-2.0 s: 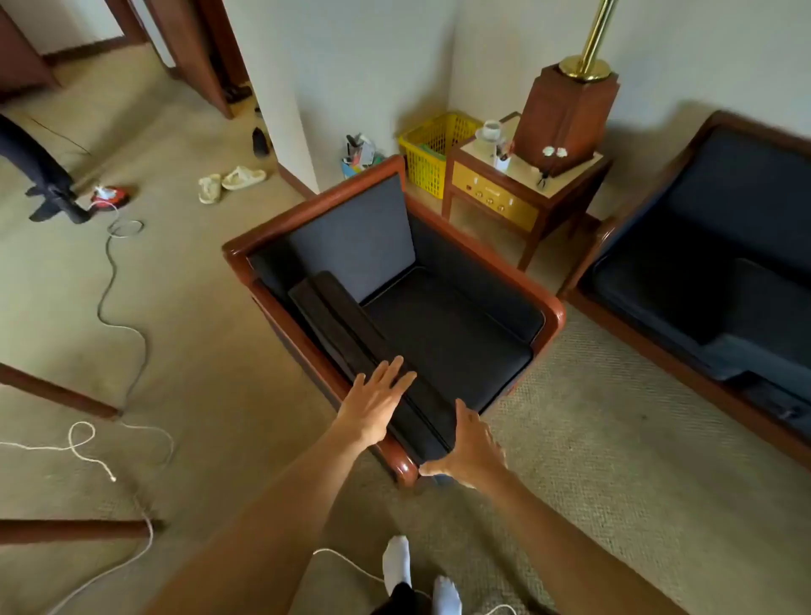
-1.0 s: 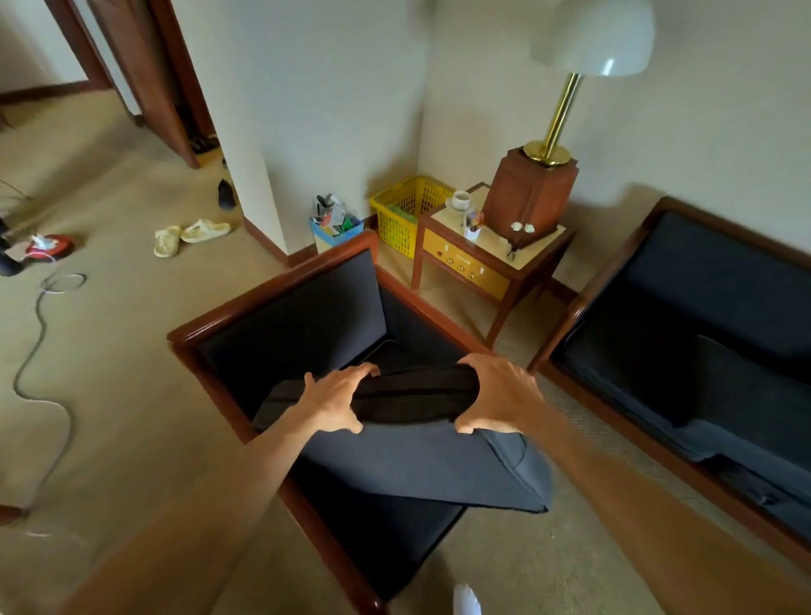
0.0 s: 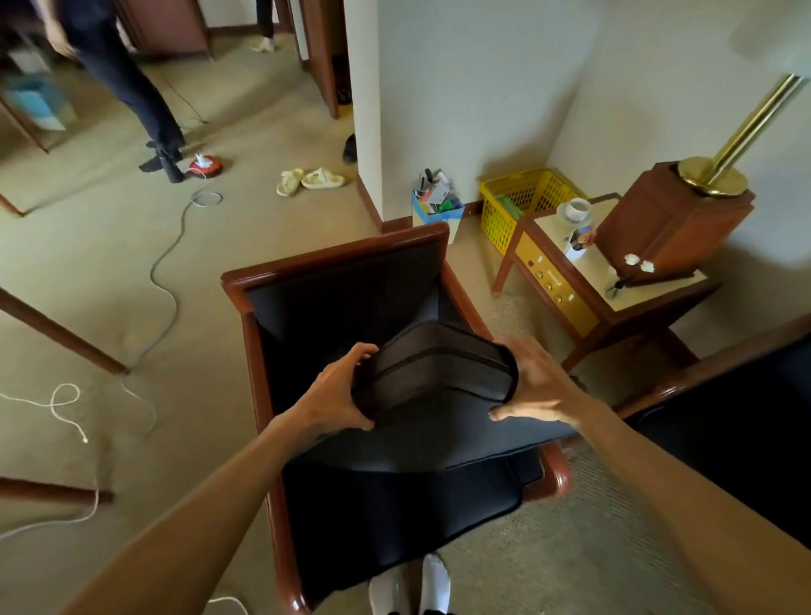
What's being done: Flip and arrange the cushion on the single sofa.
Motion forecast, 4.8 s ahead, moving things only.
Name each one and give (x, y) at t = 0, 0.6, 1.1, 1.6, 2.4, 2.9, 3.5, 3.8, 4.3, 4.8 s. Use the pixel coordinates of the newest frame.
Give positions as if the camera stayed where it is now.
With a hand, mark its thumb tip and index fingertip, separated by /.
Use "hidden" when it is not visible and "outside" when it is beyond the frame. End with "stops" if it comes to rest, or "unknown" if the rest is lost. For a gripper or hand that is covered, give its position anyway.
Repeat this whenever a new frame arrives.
dark grey back cushion: (424, 408) (392, 417) (393, 397) (367, 411) (414, 422) (448, 440) (396, 409) (386, 379) (378, 350) (372, 332)
left hand: (377, 427)/(379, 355) (319, 444)/(307, 372) (312, 450)/(297, 382) (351, 430)/(330, 346) (346, 416)/(348, 355) (399, 447)/(422, 384) (360, 436)/(354, 384) (355, 408)/(346, 365) (351, 382)/(338, 343) (343, 359)/(333, 324)
right hand: (488, 419)/(488, 357) (458, 422)/(456, 345) (459, 379)/(433, 319) (432, 437)/(427, 360) (425, 460)/(447, 422) (460, 482)/(474, 413) (432, 430)/(419, 378) (428, 390)/(407, 346) (416, 363)/(398, 322) (423, 347)/(408, 304)

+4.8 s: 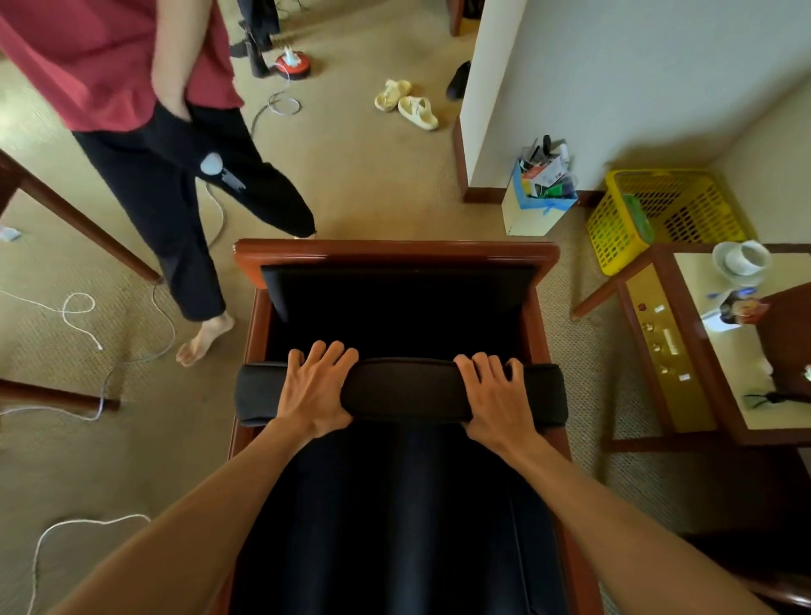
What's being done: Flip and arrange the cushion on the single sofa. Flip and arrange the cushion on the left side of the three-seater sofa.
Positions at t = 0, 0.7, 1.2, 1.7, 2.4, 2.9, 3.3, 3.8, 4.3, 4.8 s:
dark grey back cushion: (402, 393) (400, 343) (399, 336) (401, 325) (400, 340) (435, 418) hidden hidden hidden hidden
left hand: (350, 419)/(352, 363) (333, 353)/(336, 284) (332, 351)/(336, 278) (334, 338)/(343, 268) (355, 332)/(354, 270) (625, 261)/(611, 234) outside unknown
right hand: (466, 431)/(465, 362) (466, 354)/(467, 283) (464, 353)/(471, 283) (459, 338)/(477, 269) (471, 334)/(472, 273) (734, 333)/(727, 278) unknown

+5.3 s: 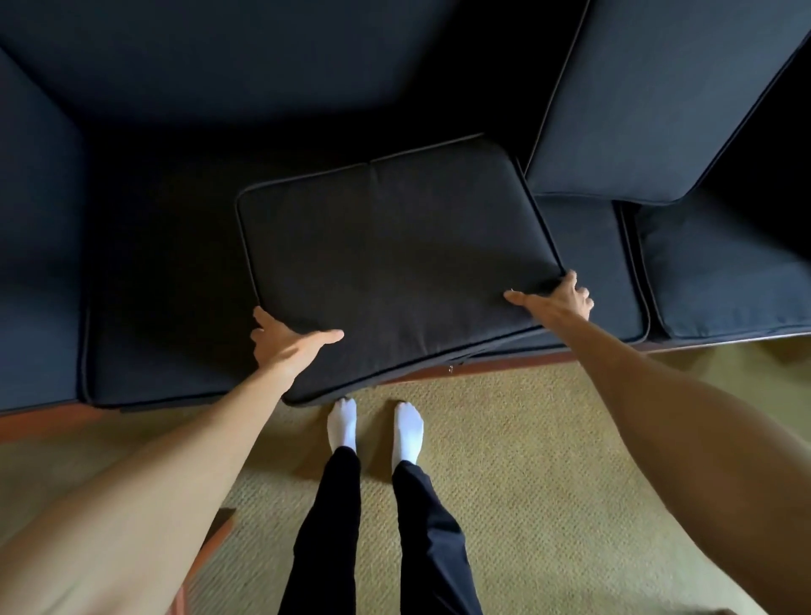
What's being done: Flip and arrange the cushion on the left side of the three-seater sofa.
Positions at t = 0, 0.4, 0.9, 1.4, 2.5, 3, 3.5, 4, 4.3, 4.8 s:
dark grey back cushion: (399, 266) (396, 261) (407, 204) (380, 184) (215, 152) (214, 111) (226, 104) (230, 112) stops
left hand: (341, 332)/(261, 309) (292, 257)/(210, 243) (398, 237)/(352, 122) (289, 214)/(281, 96) outside outside outside outside outside outside
right hand: (506, 293)/(570, 277) (553, 207)/(606, 221) (502, 240)/(504, 127) (461, 187)/(476, 92) (164, 90)/outside (160, 8)/outside outside outside outside outside

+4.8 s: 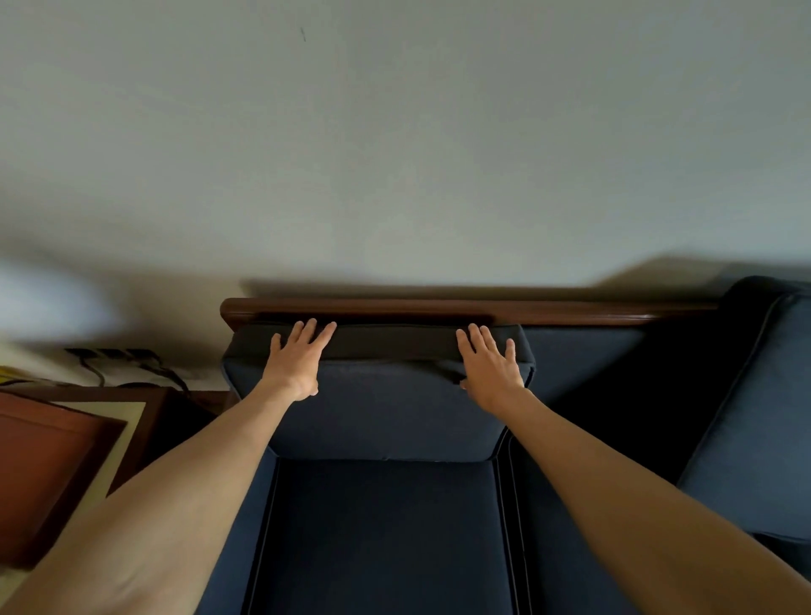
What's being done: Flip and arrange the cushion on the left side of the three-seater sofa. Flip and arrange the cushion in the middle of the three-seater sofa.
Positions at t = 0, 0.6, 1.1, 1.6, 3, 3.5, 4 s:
dark grey back cushion: (758, 412) (758, 412) (758, 412) (761, 417) (795, 488) (773, 490) (772, 499)
left hand: (314, 390)/(331, 320) (731, 324)/(706, 288) outside outside outside outside outside
right hand: (466, 382)/(463, 328) (769, 335)/(744, 310) outside outside outside outside outside

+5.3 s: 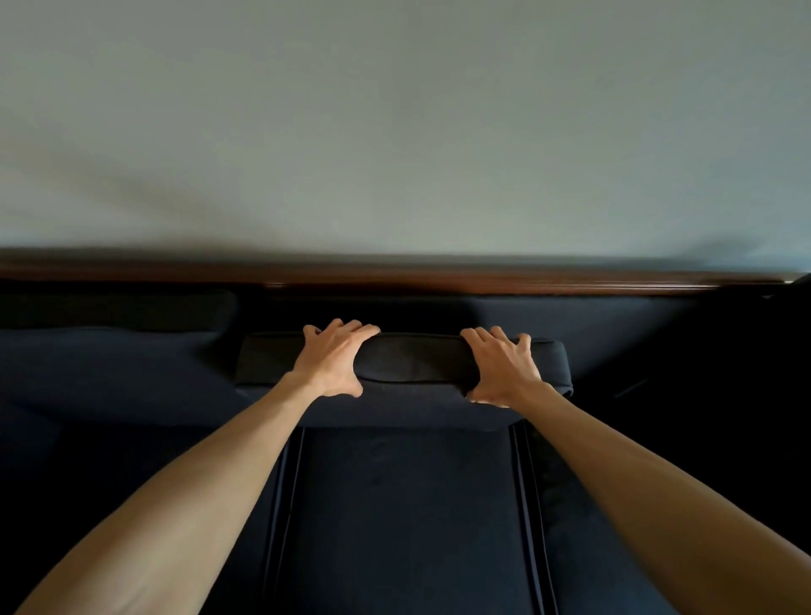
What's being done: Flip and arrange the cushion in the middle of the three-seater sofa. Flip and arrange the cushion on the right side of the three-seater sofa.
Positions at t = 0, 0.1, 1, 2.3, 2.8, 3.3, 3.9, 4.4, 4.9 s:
dark grey back cushion: (405, 378) (401, 375) (400, 358) (366, 358) stops
dark grey back cushion: (735, 393) (735, 393) (735, 393) outside outside outside outside outside outside
left hand: (359, 390)/(376, 325) (355, 385)/(372, 319) (355, 347)/(365, 293) outside outside outside outside outside (756, 572)/(713, 460)
right hand: (465, 394)/(464, 332) (460, 390)/(460, 324) (463, 350)/(474, 294) outside outside outside outside outside outside

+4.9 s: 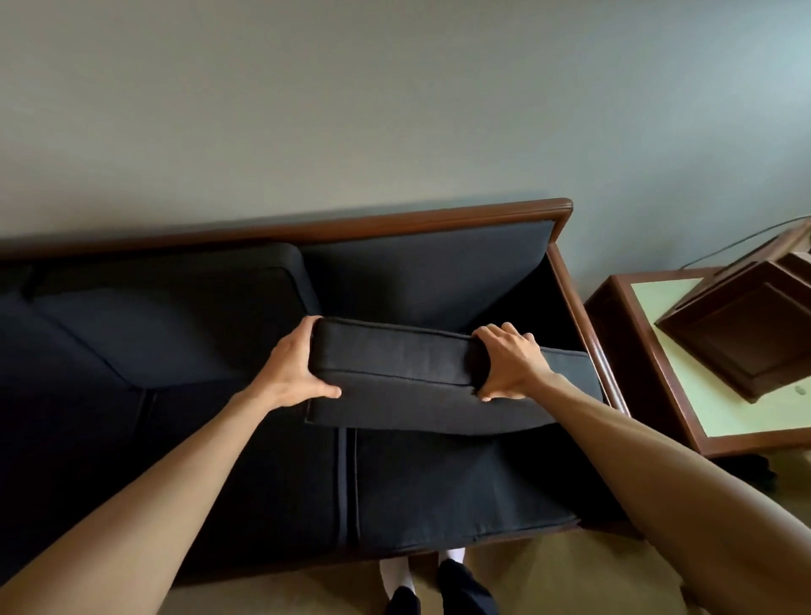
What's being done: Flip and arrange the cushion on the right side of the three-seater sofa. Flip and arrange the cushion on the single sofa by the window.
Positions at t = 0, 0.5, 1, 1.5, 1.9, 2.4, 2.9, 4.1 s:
dark grey back cushion: (437, 378) (447, 400) (451, 339) (455, 301) (448, 284) (448, 282) (456, 285) hidden
left hand: (344, 396)/(330, 326) (372, 435)/(361, 358) (395, 361)/(399, 306) (403, 319)/(408, 271) (399, 293)/(402, 240) (396, 282)/(400, 236) (445, 235)/(445, 224) unknown
right hand: (482, 399)/(477, 342) (497, 431)/(482, 353) (512, 359)/(500, 304) (510, 320)/(498, 268) (499, 284)/(494, 233) (496, 273)/(492, 230) (527, 245)/(521, 230) unknown

